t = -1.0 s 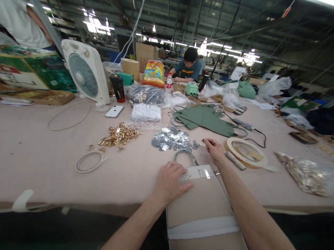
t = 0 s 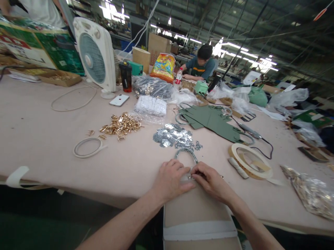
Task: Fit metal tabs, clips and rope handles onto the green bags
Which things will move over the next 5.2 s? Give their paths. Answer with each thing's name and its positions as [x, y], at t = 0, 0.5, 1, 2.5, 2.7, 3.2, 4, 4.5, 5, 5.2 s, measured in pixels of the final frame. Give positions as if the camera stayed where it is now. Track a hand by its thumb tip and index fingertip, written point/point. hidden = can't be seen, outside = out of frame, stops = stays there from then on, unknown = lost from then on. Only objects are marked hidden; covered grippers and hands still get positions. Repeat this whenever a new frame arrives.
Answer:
beige-backed bag panel with rope handle: [196, 211] [196, 207] [196, 208] [194, 208] [193, 207] [193, 208] [196, 195] [192, 193] [190, 189] [190, 189]
left hand: [194, 186]/[191, 172] [188, 167]/[189, 171] [192, 170]/[188, 168] [189, 168]/[188, 170] stops
right hand: [194, 175]/[193, 178] [194, 174]/[193, 178] [197, 177]/[193, 180] [192, 177]/[192, 178] [194, 176]/[191, 177] [195, 177]/[192, 176] [198, 145]/[197, 144] [184, 142]/[182, 141] [183, 137]/[181, 134] [182, 139]/[179, 136]

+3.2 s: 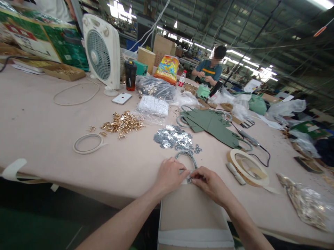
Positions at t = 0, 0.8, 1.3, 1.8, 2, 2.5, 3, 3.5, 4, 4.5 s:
beige-backed bag panel with rope handle: [192, 211] [195, 198] [191, 196] [189, 192] [189, 191] [193, 194] [194, 196] [191, 213] [191, 215] [185, 214]
silver metal tab: hidden hidden hidden hidden hidden hidden [192, 146] [195, 147] [186, 161] [179, 168]
left hand: [189, 171]/[188, 172] [190, 170]/[189, 171] [189, 171]/[189, 172] [188, 171]/[188, 171] [188, 171]/[188, 172] [188, 170]/[188, 172] [188, 170]/[188, 172] [181, 169]/[185, 167] [181, 171]/[178, 171] [175, 188]/[174, 179]
right hand: [194, 180]/[192, 179] [199, 149]/[197, 147] [185, 144]/[183, 143] [184, 139]/[182, 136] [182, 141]/[180, 138] [192, 149]/[189, 146] [193, 147]/[192, 144] [197, 144]/[196, 145] [188, 156]/[188, 158] [179, 168]/[180, 169]

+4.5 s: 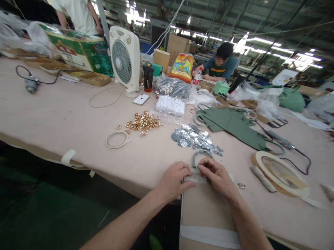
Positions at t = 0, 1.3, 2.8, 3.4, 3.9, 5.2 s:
beige-backed bag panel with rope handle: [207, 212] [207, 212] [223, 214] [219, 209] [220, 208] [219, 206]
grey cylindrical pressing tool: [264, 179] [264, 179] [264, 176] [266, 186] [252, 186] [246, 178]
silver metal tab: [199, 167] [190, 177] [196, 175] hidden hidden hidden
left hand: [196, 186]/[194, 177] [196, 189]/[193, 176] [215, 195]/[235, 187] [231, 194]/[234, 187] [231, 193]/[234, 187] [231, 193]/[230, 186]
right hand: [200, 166]/[200, 168] [193, 174]/[195, 178] [260, 172]/[262, 169] [268, 184]/[267, 179] [277, 179]/[266, 185] [263, 163]/[254, 172]

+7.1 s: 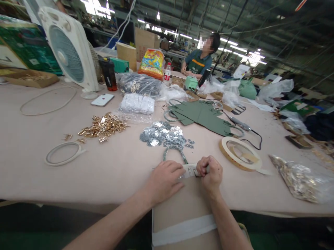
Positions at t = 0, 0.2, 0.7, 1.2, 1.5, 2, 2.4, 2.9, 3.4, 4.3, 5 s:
grey cylindrical pressing tool: [203, 170] [204, 170] [194, 177] [189, 182] [188, 178] [186, 174] [188, 171] [187, 165] [184, 171] [183, 174] [197, 175]
left hand: [184, 185]/[187, 173] [184, 180]/[186, 172] [180, 178]/[185, 174] [180, 179]/[183, 175] [179, 178]/[182, 173] [179, 178]/[183, 176] [179, 180]/[181, 171] [180, 179]/[182, 173] [179, 180]/[181, 174] [182, 184]/[181, 173] [176, 177]/[181, 172]
right hand: [210, 158]/[205, 168] [212, 157]/[207, 167] [206, 167]/[199, 179] [201, 175]/[194, 186] [199, 171]/[192, 180] [194, 163]/[188, 175] [195, 155]/[190, 167] [189, 144]/[188, 155] [189, 156]/[186, 168] [195, 160]/[191, 173] [209, 161]/[202, 174]

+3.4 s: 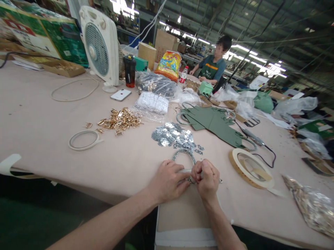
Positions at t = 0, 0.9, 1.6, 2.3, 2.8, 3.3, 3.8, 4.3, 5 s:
grey cylindrical pressing tool: [197, 176] [198, 179] [212, 182] [195, 187] [196, 176] [192, 172] [205, 176] [192, 178] [202, 183]
left hand: [190, 184]/[192, 178] [192, 189]/[192, 177] [187, 180]/[192, 176] [186, 178]/[190, 177] [193, 192]/[190, 174] [193, 191]/[188, 176] [193, 194]/[190, 174] [192, 192]/[189, 175] [169, 185]/[179, 175]
right hand: [204, 162]/[200, 174] [212, 167]/[206, 180] [226, 171]/[218, 183] [202, 181]/[195, 190] [206, 162]/[201, 174] [195, 154]/[192, 167] [210, 162]/[205, 175] [204, 166]/[200, 181] [217, 169]/[211, 181]

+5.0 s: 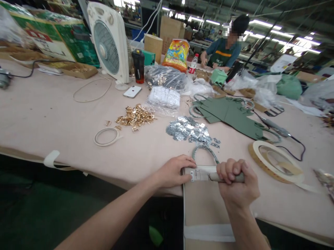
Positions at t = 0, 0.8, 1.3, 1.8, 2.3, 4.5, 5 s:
grey cylindrical pressing tool: [227, 177] [202, 181] [206, 168] [196, 170] [203, 174] hidden hidden
strip of cream tape: [51, 158] [51, 158] [51, 158] [51, 158] [51, 158] [22, 166] [16, 168]
left hand: [190, 178]/[200, 169] [191, 173]/[199, 167] [189, 173]/[198, 166] [188, 172]/[195, 173] [188, 170]/[198, 170] [25, 163]/[38, 171] [36, 168]/[45, 174]
right hand: [244, 163]/[238, 175] [211, 174]/[204, 185] [216, 152]/[211, 164] [201, 154]/[198, 167] [210, 162]/[207, 177] unknown

